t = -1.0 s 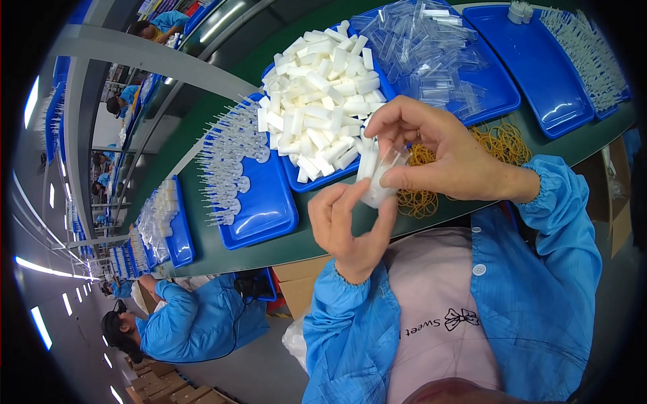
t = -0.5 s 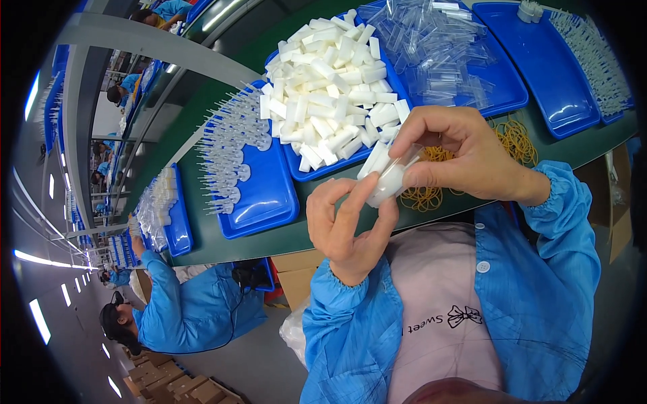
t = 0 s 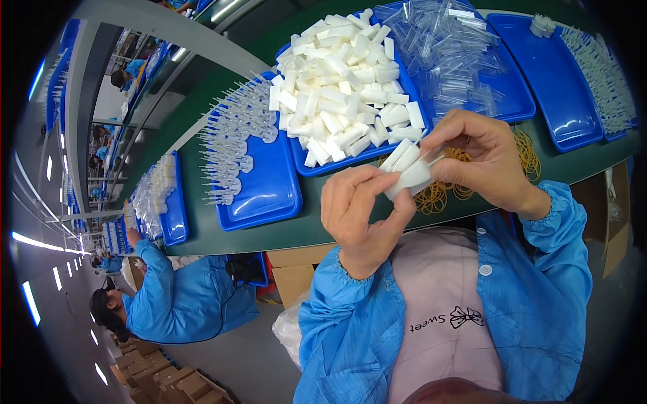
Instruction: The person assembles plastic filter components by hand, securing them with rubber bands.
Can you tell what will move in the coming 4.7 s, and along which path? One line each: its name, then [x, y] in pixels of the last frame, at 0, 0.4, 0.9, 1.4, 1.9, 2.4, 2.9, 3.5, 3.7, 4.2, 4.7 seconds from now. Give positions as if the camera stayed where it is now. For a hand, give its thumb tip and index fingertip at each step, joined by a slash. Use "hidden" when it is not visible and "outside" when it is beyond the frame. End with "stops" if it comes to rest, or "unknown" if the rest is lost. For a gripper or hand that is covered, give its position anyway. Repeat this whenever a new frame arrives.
white pronged filter assembly with foam inserts: [406, 172] [372, 173] [387, 176] [386, 172] [388, 173] [390, 179] [392, 168] [396, 171] [403, 172] [410, 176] [414, 182]
clear plastic tube: [433, 157] [467, 130] [412, 145] [415, 155] [414, 153] [415, 156] [427, 141] [434, 157] [436, 161] hidden hidden
left hand: [395, 191]/[388, 178] [358, 188]/[345, 162] [387, 189]/[369, 171] [391, 190]/[384, 173] [390, 189]/[387, 174] [399, 189]/[379, 176] [393, 188]/[349, 161] [386, 196]/[365, 167] [392, 197]/[370, 171] [401, 203]/[381, 177] [391, 199]/[388, 172]
right hand: [436, 170]/[430, 143] [479, 130]/[478, 101] [415, 153]/[412, 129] [420, 157]/[415, 135] [419, 151]/[414, 131] [421, 155]/[414, 138] [436, 140]/[425, 130] [447, 154]/[443, 143] [446, 162]/[445, 150] [438, 175]/[437, 166] [440, 170]/[413, 157]

